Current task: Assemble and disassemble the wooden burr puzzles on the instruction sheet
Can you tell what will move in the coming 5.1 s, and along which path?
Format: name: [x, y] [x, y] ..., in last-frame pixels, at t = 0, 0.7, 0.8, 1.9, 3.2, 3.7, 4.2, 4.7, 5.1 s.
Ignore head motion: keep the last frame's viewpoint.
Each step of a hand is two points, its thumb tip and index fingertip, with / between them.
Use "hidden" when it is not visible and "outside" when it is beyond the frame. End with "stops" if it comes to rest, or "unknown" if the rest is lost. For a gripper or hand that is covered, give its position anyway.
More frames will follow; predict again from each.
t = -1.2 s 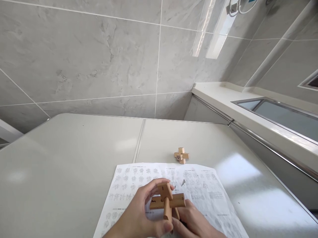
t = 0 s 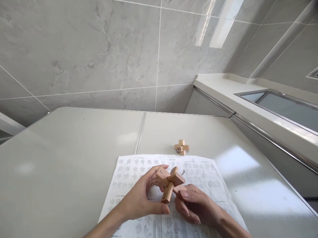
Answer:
flat notched wooden slat: [176, 178] [175, 191] [175, 191] [170, 184] [168, 179] [172, 180] [175, 166] [174, 177] [174, 181]
flat notched wooden slat marked 1: [163, 175] [161, 188] [161, 188] [166, 185] [162, 178] [166, 178] [158, 167] [160, 170] [163, 173]
flat slotted wooden slat marked 2: [169, 189] [170, 201] [170, 200] [169, 192] [167, 192] [168, 193] [156, 177] [155, 175] [157, 179]
left hand: [173, 221]/[172, 171] outside/[174, 172] outside/[172, 171] [172, 209]/[169, 171] [174, 216]/[168, 172] [176, 218]/[170, 175] [161, 188]/[161, 164] [154, 181]/[165, 177] [157, 186]/[168, 181]
right hand: [179, 190]/[185, 215] [179, 197]/[188, 220] [179, 196]/[189, 219] [178, 183]/[174, 184] [174, 189]/[170, 180] [175, 187]/[170, 183] [180, 174]/[178, 169] [175, 180]/[173, 174] [173, 183]/[171, 178]

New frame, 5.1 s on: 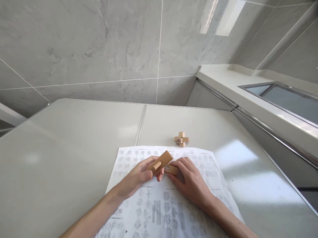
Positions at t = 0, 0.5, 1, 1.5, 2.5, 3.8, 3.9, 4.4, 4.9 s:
flat notched wooden slat marked 1: [161, 162] [160, 157] [164, 160] [168, 169] [169, 167] [181, 170] [188, 165] [182, 154] [174, 156]
flat slotted wooden slat marked 2: [156, 167] [153, 159] [159, 168] [165, 182] [168, 188] [171, 179] [169, 178] [167, 173] [171, 184]
left hand: [156, 173]/[167, 170] [150, 160]/[165, 165] [160, 178]/[171, 160] [173, 203]/[174, 170] [177, 214]/[176, 169] [176, 184]/[179, 175] [174, 178]/[178, 176] [167, 176]/[172, 175] [167, 184]/[170, 188]
right hand: [171, 172]/[169, 168] [171, 172]/[169, 167] [174, 175]/[177, 158] [167, 185]/[165, 170] [170, 175]/[164, 169] [173, 180]/[174, 182] [178, 175]/[177, 178] [183, 160]/[177, 161] [181, 160]/[175, 160]

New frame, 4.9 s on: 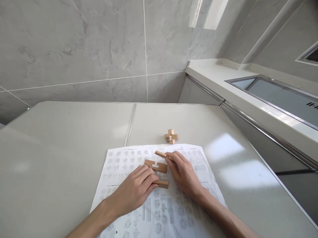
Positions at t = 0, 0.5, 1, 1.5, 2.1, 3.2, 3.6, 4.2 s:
flat notched wooden slat: [156, 166] [156, 166] [156, 166] [156, 166] [159, 168] [160, 171] [155, 163] [140, 152]
flat notched wooden slat marked 1: [162, 155] [162, 156] [162, 156] [162, 156] [161, 160] [162, 163] [158, 154] [141, 144]
flat slotted wooden slat marked 2: [160, 183] [160, 183] [160, 183] [158, 182] [159, 182] [158, 181] [154, 171] [143, 158]
left hand: [156, 184]/[158, 187] [157, 184]/[159, 184] [157, 184]/[160, 181] [158, 186]/[161, 179] [158, 186]/[160, 179] [160, 186]/[166, 163] [155, 175]/[157, 154] [143, 160]/[139, 146]

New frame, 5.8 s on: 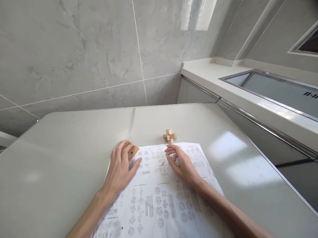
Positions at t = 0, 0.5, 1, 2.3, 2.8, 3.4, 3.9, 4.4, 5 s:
small notched wooden block: [169, 136] [169, 136] [169, 136] [167, 139] [165, 139] [165, 142] [161, 151] [151, 172] [153, 184]
left hand: [138, 158]/[134, 146] [147, 170]/[152, 166] [147, 169]/[152, 166] [150, 174]/[154, 170] [150, 174]/[155, 170] [150, 175]/[154, 169] [152, 174]/[152, 161] [158, 186]/[154, 162] [156, 204]/[160, 175]
right hand: [169, 157]/[167, 149] [171, 153]/[171, 137] [171, 156]/[168, 137] [171, 153]/[165, 144] [169, 153]/[162, 148] [170, 150]/[166, 146] [167, 151]/[167, 149] [158, 170]/[159, 167] [156, 195]/[156, 195]

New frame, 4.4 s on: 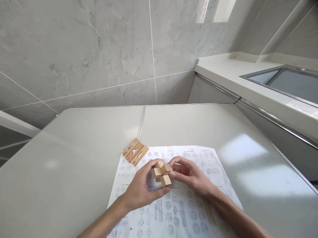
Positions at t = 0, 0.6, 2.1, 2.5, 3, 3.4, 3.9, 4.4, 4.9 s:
small notched wooden block: [162, 173] [165, 187] [160, 175] [160, 170] [161, 166] [160, 168] [157, 175] [157, 161] [153, 163]
small wooden block with narrow neck: hidden hidden hidden hidden hidden [169, 164] [164, 165] [168, 166] [176, 161]
left hand: [170, 189]/[166, 164] [169, 210]/[173, 178] [166, 182]/[163, 167] [167, 180]/[164, 162] [160, 171]/[161, 167] [159, 170]/[160, 169] [158, 170]/[160, 166] [156, 165]/[154, 166] [152, 166]/[148, 172]
right hand: [171, 173]/[171, 170] [170, 201]/[168, 199] [170, 175]/[165, 174] [170, 170]/[166, 168] [172, 166]/[170, 163] [171, 169]/[169, 169] [166, 175]/[166, 177] [171, 167]/[172, 168] [178, 168]/[185, 172]

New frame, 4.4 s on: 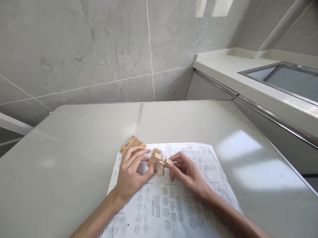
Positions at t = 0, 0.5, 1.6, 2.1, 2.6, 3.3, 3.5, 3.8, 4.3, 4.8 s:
small notched wooden block: [154, 158] [150, 160] [153, 171] [152, 174] [126, 178] [112, 175] stops
small notched wooden block: [160, 168] [160, 168] [158, 170] [158, 173] [132, 176] [118, 169] stops
small wooden block with narrow neck: [165, 163] [173, 158] [164, 168] [163, 171] [139, 171] [123, 164] stops
left hand: [153, 162]/[151, 163] [149, 163]/[145, 169] [167, 184]/[164, 161] [166, 187]/[166, 164] [144, 187]/[137, 164] [110, 153]/[108, 149] [107, 139]/[102, 144] [109, 134]/[96, 141] stops
right hand: [168, 164]/[169, 165] [175, 164]/[182, 168] [168, 177]/[172, 183] [167, 181]/[173, 186] [167, 183]/[173, 188] [167, 181]/[173, 187] [167, 185]/[173, 188] [168, 187]/[175, 190] [168, 185]/[177, 187] [167, 181]/[178, 185]

